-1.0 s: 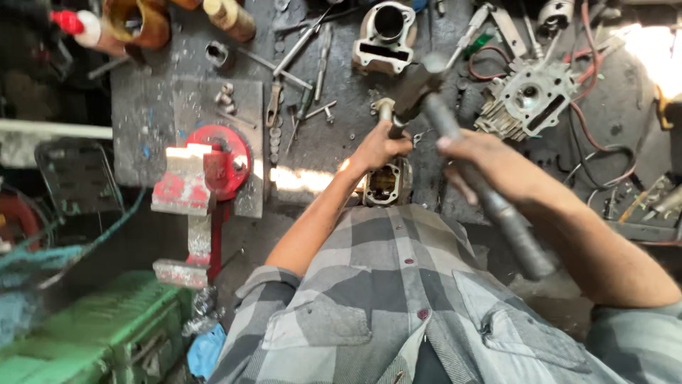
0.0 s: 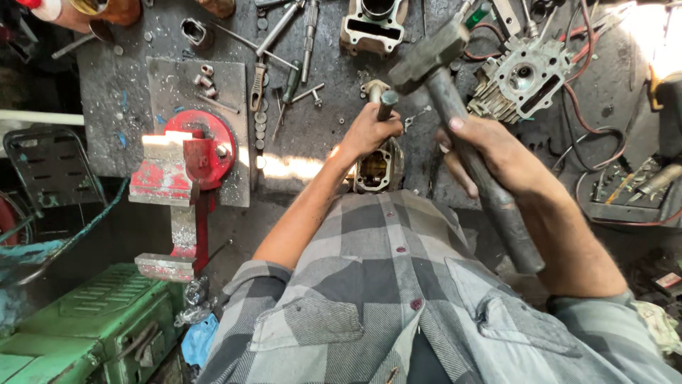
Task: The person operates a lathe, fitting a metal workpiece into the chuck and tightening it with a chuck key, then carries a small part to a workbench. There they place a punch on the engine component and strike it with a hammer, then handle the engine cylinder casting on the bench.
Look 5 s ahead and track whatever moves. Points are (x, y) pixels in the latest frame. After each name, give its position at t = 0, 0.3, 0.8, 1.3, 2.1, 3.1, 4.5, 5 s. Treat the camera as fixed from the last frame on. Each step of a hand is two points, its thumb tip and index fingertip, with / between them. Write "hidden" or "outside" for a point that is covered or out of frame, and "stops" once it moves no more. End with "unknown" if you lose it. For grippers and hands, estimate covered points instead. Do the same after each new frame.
large steel hammer: (467, 141) (597, 92) (452, 136) (506, 89) (512, 184) (477, 181) (497, 185) (497, 185)
steel punch: (386, 107) (386, 107) (382, 107) (385, 108) (331, 54) (317, 53) stops
engine cylinder head with intake pipe: (375, 165) (375, 165) (375, 165) (375, 165) (375, 165) (376, 137) (354, 146) (325, 143)
left hand: (402, 124)/(393, 133) (403, 125)/(397, 133) (401, 125)/(398, 134) (401, 128)/(398, 137) (342, 61)/(328, 45) (363, 158)/(350, 121) (346, 171)/(337, 153) (312, 165)/(314, 161)
right hand: (459, 121)/(444, 146) (600, 100)/(557, 91) (431, 129)/(435, 149) (483, 103)/(469, 112) (498, 201)/(492, 196) (466, 196)/(484, 179) (415, 209)/(414, 200) (428, 175)/(429, 165)

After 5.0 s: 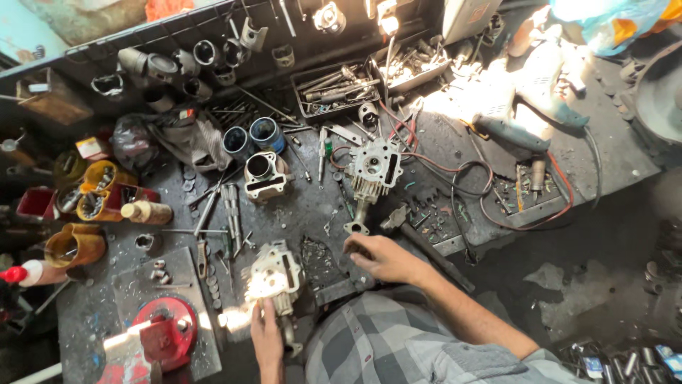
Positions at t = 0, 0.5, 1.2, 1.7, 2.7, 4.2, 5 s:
left hand: (269, 301)/(274, 297) (263, 313)/(268, 316) (275, 304)/(275, 295) (279, 297)/(279, 285) stops
right hand: (351, 261)/(348, 252) (366, 286)/(358, 280) (433, 223)/(429, 216) (298, 254)/(296, 245) (265, 281)/(263, 274) (282, 289)/(278, 277) (284, 291)/(273, 277)

